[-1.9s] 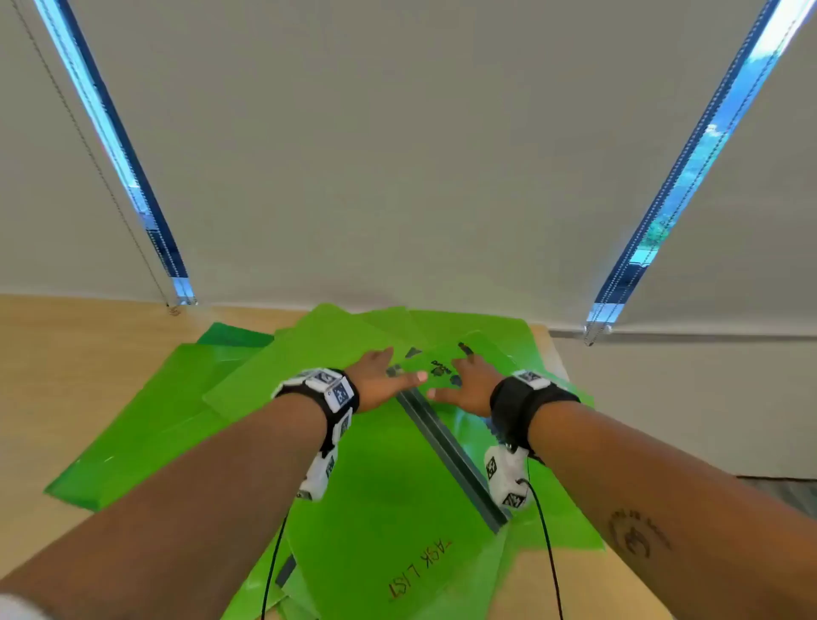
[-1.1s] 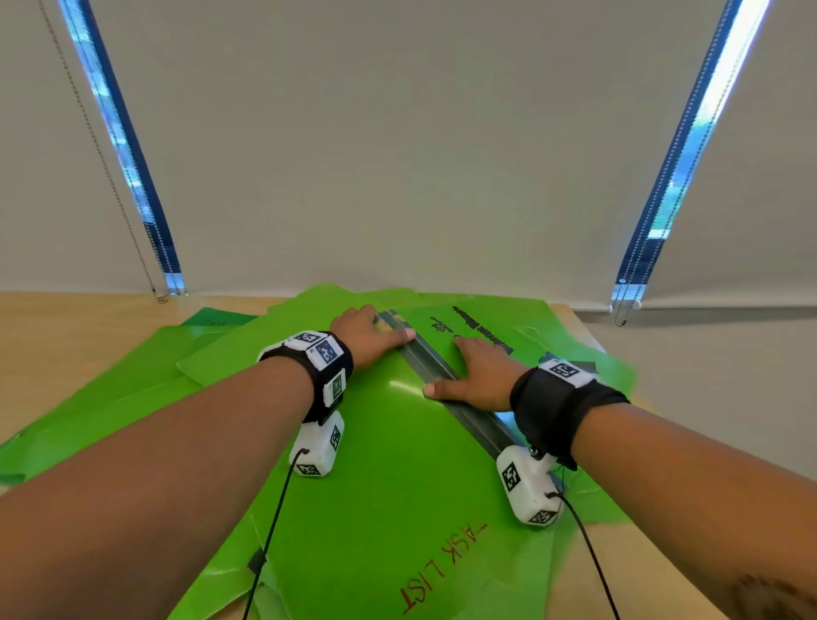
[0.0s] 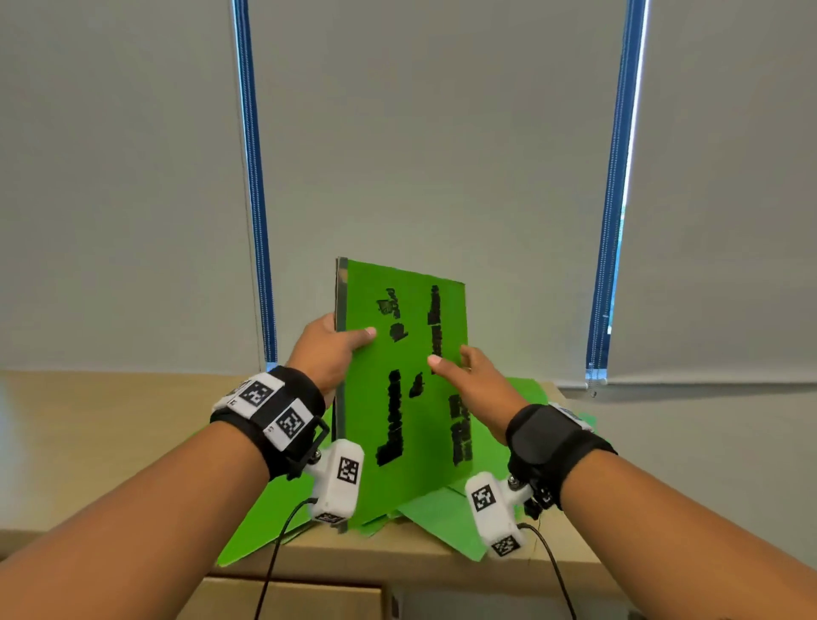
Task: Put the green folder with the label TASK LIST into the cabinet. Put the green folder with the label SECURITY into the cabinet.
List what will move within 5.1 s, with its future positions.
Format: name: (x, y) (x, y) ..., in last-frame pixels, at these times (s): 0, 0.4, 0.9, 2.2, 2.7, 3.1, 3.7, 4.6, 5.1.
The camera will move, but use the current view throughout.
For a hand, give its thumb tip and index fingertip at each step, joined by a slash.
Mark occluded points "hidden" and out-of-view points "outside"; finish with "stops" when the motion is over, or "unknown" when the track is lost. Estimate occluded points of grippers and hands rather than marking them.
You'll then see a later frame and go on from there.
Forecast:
green TASK LIST folder with black scribbles: (405, 387) (437, 483) outside outside outside outside stops
plain green folder with dark spine: hidden hidden (428, 425) (428, 425) (428, 425) (428, 425) (428, 425) (426, 427) (448, 375)
left hand: (375, 332)/(369, 324) (360, 413)/(365, 401) (391, 605)/(400, 594) outside outside outside/(453, 609) (443, 506)/(436, 474) (462, 527)/(429, 472) (400, 396)/(344, 365)
right hand: (427, 354)/(459, 343) (500, 449)/(493, 428) outside outside outside outside (460, 495)/(472, 508) (486, 464)/(489, 456) (519, 445)/(526, 435)

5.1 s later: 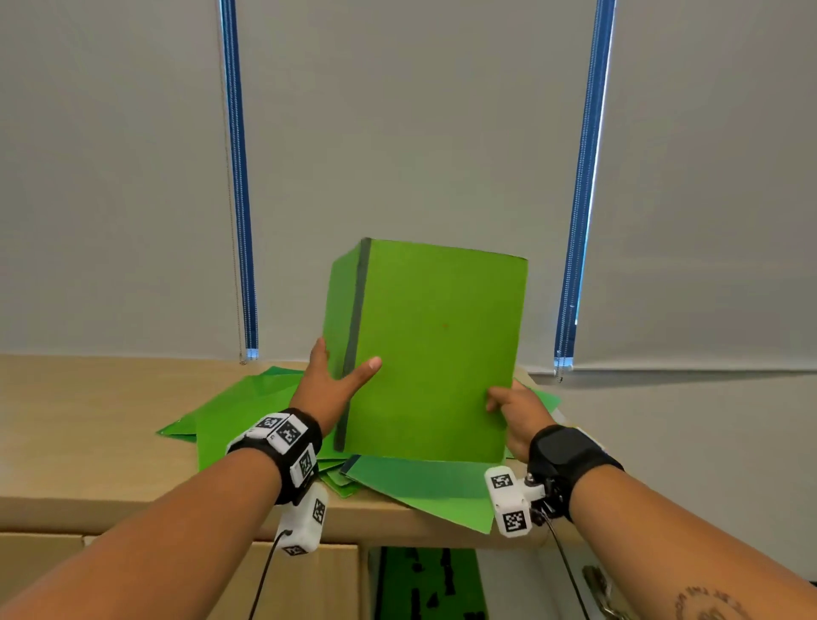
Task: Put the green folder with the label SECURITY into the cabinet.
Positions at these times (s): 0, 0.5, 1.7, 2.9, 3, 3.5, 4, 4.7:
plain green folder with dark spine: (424, 352) (425, 368) outside (434, 610) (433, 611) (430, 605) (432, 618) (432, 618)
light green folder labeled SECURITY: (431, 486) (431, 486) (431, 486) (431, 486) (431, 486) (431, 486) (431, 486) (438, 446)
left hand: (378, 358)/(326, 335) (345, 385)/(348, 384) outside outside outside outside (435, 612)/(425, 546) (387, 453)/(359, 429)
right hand: (485, 408)/(492, 398) (476, 400)/(478, 375) outside (472, 610)/(494, 605) (469, 605)/(482, 610) (465, 612)/(484, 595) (431, 585)/(439, 565) (460, 458)/(487, 448)

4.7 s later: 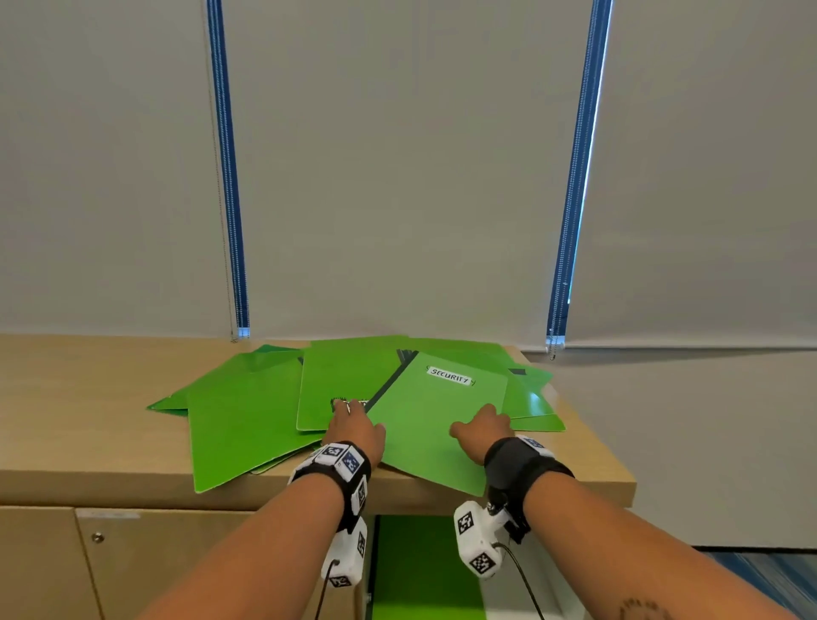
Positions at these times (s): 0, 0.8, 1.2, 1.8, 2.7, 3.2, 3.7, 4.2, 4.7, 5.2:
light green folder labeled SECURITY: (431, 417) (413, 422) (413, 530) outside (423, 572) (423, 571) (427, 588) stops
green folder with black-bordered Security label: (345, 377) (345, 377) (345, 377) (345, 377) (345, 377) (345, 377) (345, 377) (345, 377) (397, 397) (375, 414)
left hand: (381, 423)/(353, 401) (341, 451)/(328, 444) (334, 587)/(328, 586) outside outside/(420, 607) outside/(415, 593) (412, 557)/(413, 523) (379, 436)/(382, 406) (361, 450)/(366, 446) (410, 476)/(405, 464)
right hand: (453, 428)/(480, 419) (470, 455)/(466, 438) (480, 584)/(469, 565) outside (464, 574)/(467, 554) (449, 585)/(457, 554) (415, 549)/(414, 530) (429, 441)/(430, 433) (440, 444)/(444, 435) (448, 420)/(456, 411)

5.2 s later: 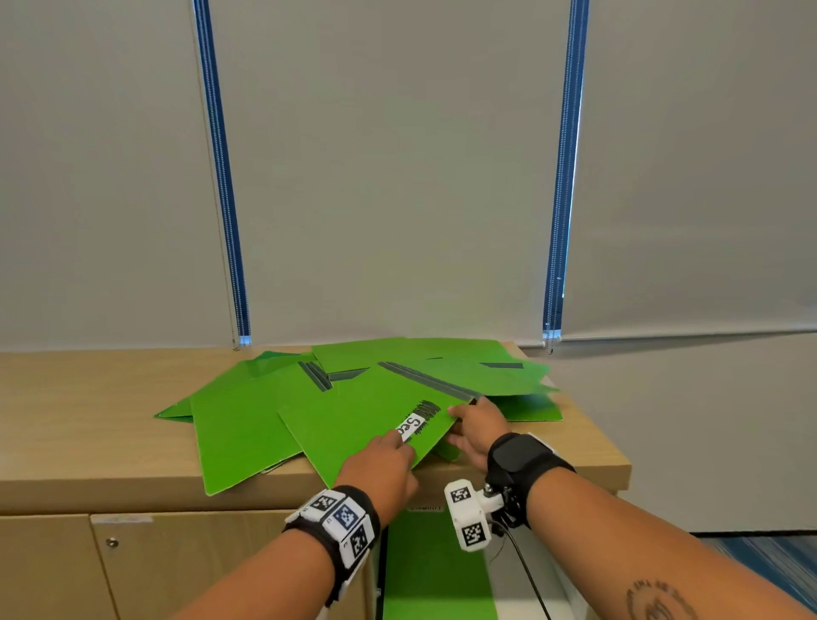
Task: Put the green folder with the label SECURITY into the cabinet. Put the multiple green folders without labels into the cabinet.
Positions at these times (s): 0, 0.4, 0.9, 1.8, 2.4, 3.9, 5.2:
green folder with black-bordered Security label: (377, 412) (388, 419) (387, 456) (409, 465) (450, 613) (432, 571) (432, 560)
left hand: (412, 468)/(407, 457) (407, 403)/(387, 334) (385, 392)/(375, 385) (329, 483)/(336, 479) outside outside/(418, 594) (435, 459)/(413, 414)
right hand: (447, 414)/(454, 404) (470, 383)/(466, 379) (441, 364)/(436, 358) (466, 471)/(471, 441) (504, 604)/(498, 593) (464, 579)/(474, 549) (447, 444)/(450, 443)

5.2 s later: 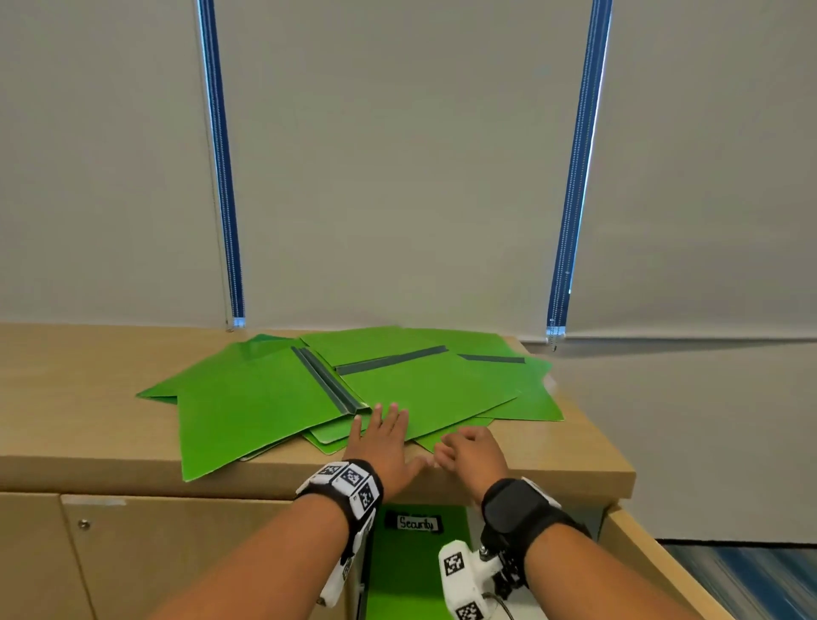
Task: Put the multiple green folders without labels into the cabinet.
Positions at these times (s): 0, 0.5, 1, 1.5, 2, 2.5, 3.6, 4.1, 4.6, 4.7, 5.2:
plain green folder with dark spine: (415, 380) (413, 388) (438, 384) (454, 360) (431, 344) (394, 375) (448, 598) (426, 557) (418, 557) (418, 556) (407, 572)
left hand: (427, 455)/(406, 406) (408, 441)/(394, 454) (412, 405)/(387, 385) (388, 375)/(368, 352) (340, 380)/(343, 388) (306, 430)/(313, 424) outside outside/(416, 605) outside/(402, 601) outside/(403, 596) (410, 581)/(411, 533)
right hand: (440, 439)/(444, 438) (446, 423)/(456, 436) (463, 422)/(461, 403) (467, 421)/(456, 407) (455, 411)/(456, 394) (444, 429)/(459, 405) outside (481, 589)/(481, 564) (471, 590)/(477, 570) (466, 588)/(486, 567) (437, 549)/(441, 534)

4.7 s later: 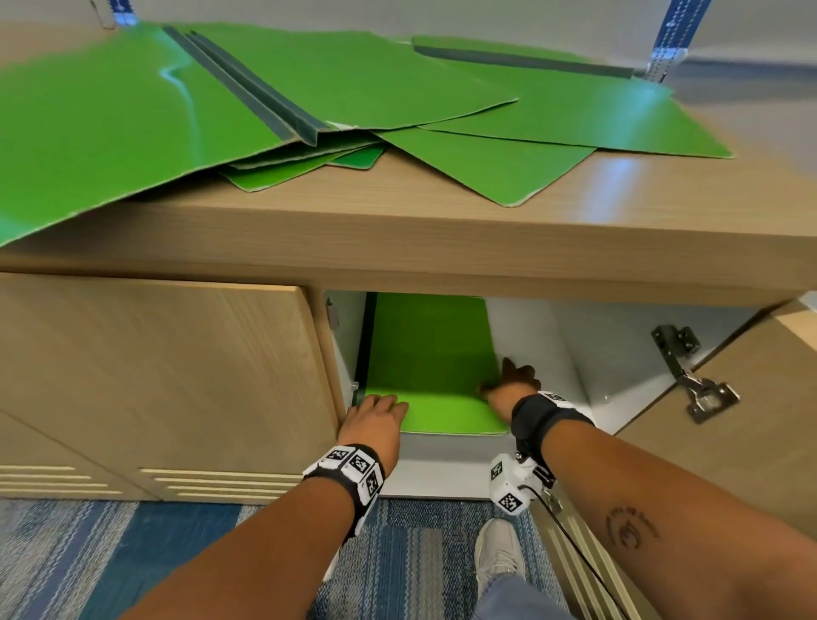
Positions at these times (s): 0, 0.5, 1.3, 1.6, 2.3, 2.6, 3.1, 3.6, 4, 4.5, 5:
plain green folder with dark spine: (429, 363) (428, 442) stops
plain green folder with wide gray spine: (160, 109) (160, 109) (160, 109) (139, 139) (128, 96) (95, 38) outside outside (449, 321) (442, 439) (470, 381)
left hand: (383, 433)/(405, 395) (419, 398)/(421, 335) (285, 169)/(262, 65) (276, 160)/(261, 156) (286, 100)/(328, 34) (321, 40)/outside unknown
right hand: (480, 387)/(505, 366) (460, 356)/(465, 337) (440, 177)/(431, 155) (439, 194)/(438, 157) (456, 94)/(430, 5) outside unknown

